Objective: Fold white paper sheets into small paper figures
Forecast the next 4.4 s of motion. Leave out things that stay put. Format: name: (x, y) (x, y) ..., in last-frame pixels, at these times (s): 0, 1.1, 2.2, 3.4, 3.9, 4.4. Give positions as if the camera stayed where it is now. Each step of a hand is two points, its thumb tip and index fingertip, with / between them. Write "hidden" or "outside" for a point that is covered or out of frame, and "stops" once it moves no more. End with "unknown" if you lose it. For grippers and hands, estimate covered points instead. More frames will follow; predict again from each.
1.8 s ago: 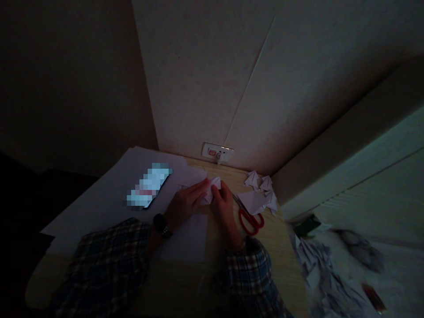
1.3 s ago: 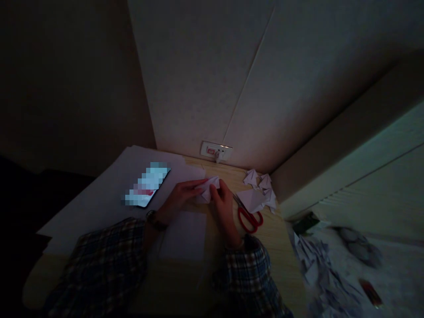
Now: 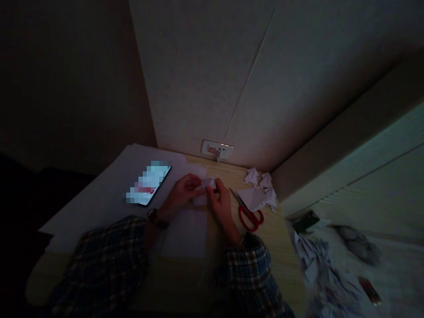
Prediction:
small folded white paper figure: (203, 191) (202, 194) (202, 192) (199, 197) (197, 198) (203, 195)
left hand: (209, 191)/(198, 183) (212, 192)/(203, 188) (207, 186)/(202, 186) (205, 187)/(202, 190) (207, 184)/(200, 191) (212, 192)/(201, 196)

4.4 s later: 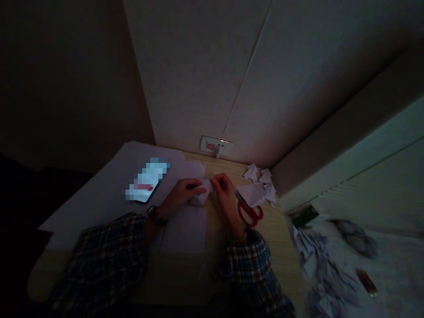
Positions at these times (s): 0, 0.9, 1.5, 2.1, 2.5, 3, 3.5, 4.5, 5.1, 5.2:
small folded white paper figure: (202, 192) (205, 191) (206, 189) (209, 191) (213, 182) (197, 175) (195, 176) (193, 175) (195, 177) (195, 178)
left hand: (211, 189)/(200, 192) (208, 194)/(206, 187) (211, 190)/(205, 189) (207, 188)/(208, 189) (198, 170)/(200, 183) (198, 177)/(192, 180) (197, 174)/(194, 173) (197, 176)/(193, 174) (201, 178)/(197, 176) (201, 179)/(197, 176)
right hand: (211, 178)/(213, 183) (214, 178)/(218, 185) (208, 179)/(212, 185) (213, 178)/(218, 185) (218, 179)/(217, 184) (207, 190)/(196, 187) (207, 184)/(202, 176) (203, 189)/(199, 176) (207, 185)/(203, 182) (208, 184)/(205, 183)

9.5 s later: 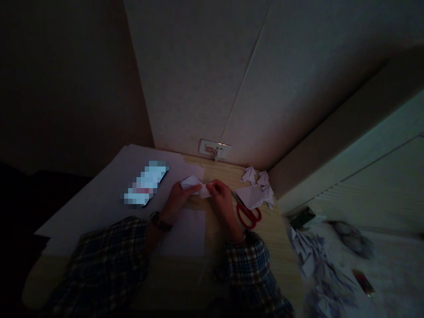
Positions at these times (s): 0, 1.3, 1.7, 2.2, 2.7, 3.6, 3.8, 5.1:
small folded white paper figure: (195, 185) (202, 192) (199, 192) (200, 192) (199, 192) (199, 195) (200, 193) (200, 197)
left hand: (204, 186)/(199, 184) (206, 190)/(205, 192) (205, 188)/(202, 194) (206, 187)/(203, 193) (204, 187)/(202, 189) (209, 192)/(204, 192) (209, 189)/(198, 191) (206, 186)/(196, 194)
right hand: (207, 184)/(208, 191) (214, 183)/(214, 190) (212, 184)/(213, 181) (209, 184)/(210, 178) (208, 186)/(207, 182) (208, 186)/(208, 189) (208, 185)/(212, 184) (206, 184)/(211, 196)

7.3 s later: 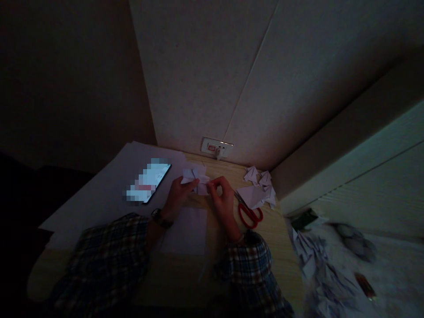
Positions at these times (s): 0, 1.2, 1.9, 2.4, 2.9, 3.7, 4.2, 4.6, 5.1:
small folded white paper figure: (196, 179) (197, 183) (198, 183) (202, 189) (201, 191) (200, 186) (201, 191) (200, 194) (201, 189)
left hand: (202, 179)/(197, 180) (205, 182)/(201, 182) (205, 187)/(200, 172) (206, 190)/(202, 184) (205, 188)/(203, 184) (204, 184)/(197, 184) (206, 188)/(202, 183) (210, 190)/(202, 186) (210, 185)/(201, 180)

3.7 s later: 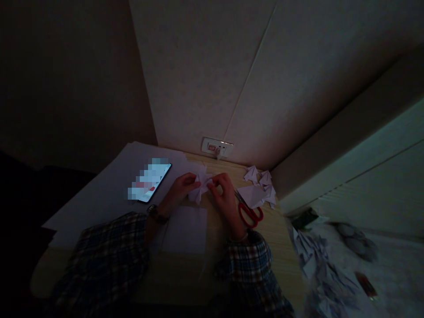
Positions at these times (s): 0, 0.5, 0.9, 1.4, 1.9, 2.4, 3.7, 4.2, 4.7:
small folded white paper figure: (200, 185) (201, 190) (201, 193) (201, 188) (203, 189) (204, 192) (203, 193) stops
left hand: (204, 183)/(197, 183) (206, 187)/(202, 182) (210, 189)/(202, 186) (210, 184)/(201, 180) (207, 188)/(205, 184) (206, 190)/(204, 186) (211, 189)/(204, 186) (207, 190)/(200, 188) (207, 191)/(200, 183)

